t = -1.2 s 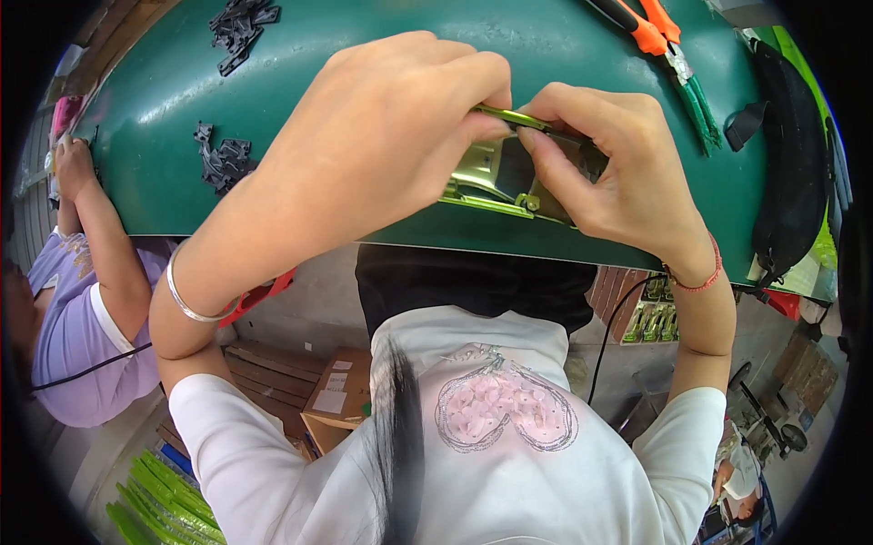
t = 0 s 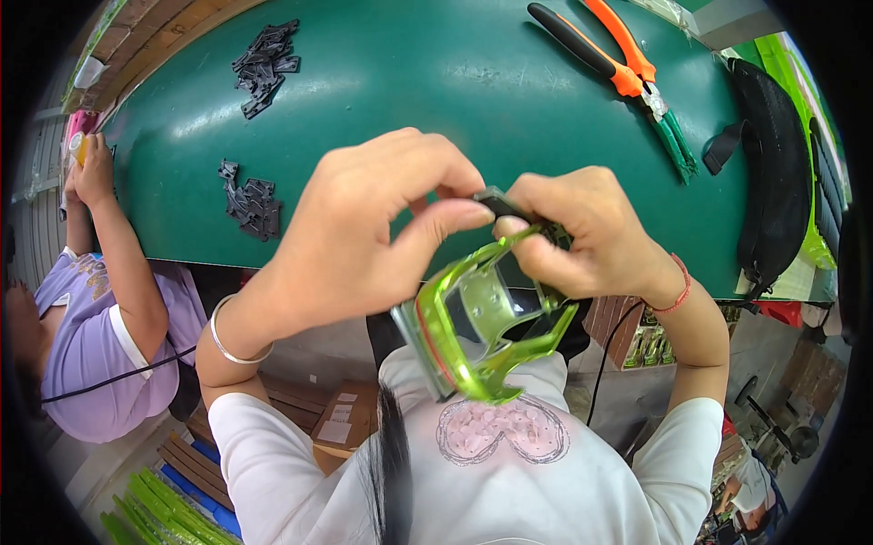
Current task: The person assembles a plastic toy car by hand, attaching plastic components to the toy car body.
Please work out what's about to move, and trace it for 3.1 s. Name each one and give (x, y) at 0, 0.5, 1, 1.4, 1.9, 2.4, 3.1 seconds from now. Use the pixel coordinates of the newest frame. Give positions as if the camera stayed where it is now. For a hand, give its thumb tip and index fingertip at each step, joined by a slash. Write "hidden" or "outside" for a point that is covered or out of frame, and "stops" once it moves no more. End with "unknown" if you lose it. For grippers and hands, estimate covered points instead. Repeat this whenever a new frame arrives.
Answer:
green plastic toy car body: (484, 311) (479, 309) (475, 317) (470, 305) (495, 245) (502, 256) (506, 243)
left hand: (473, 214)/(467, 190) (462, 240)/(460, 225) (449, 260)/(459, 242) (447, 245)/(453, 230) (475, 216)/(479, 186) (475, 217)/(481, 209) (466, 204)/(477, 188)
right hand: (513, 241)/(524, 227) (500, 251)/(519, 241) (495, 272)/(515, 258) (503, 260)/(510, 236) (511, 212)/(517, 198) (519, 234)/(531, 223) (522, 211)/(514, 200)

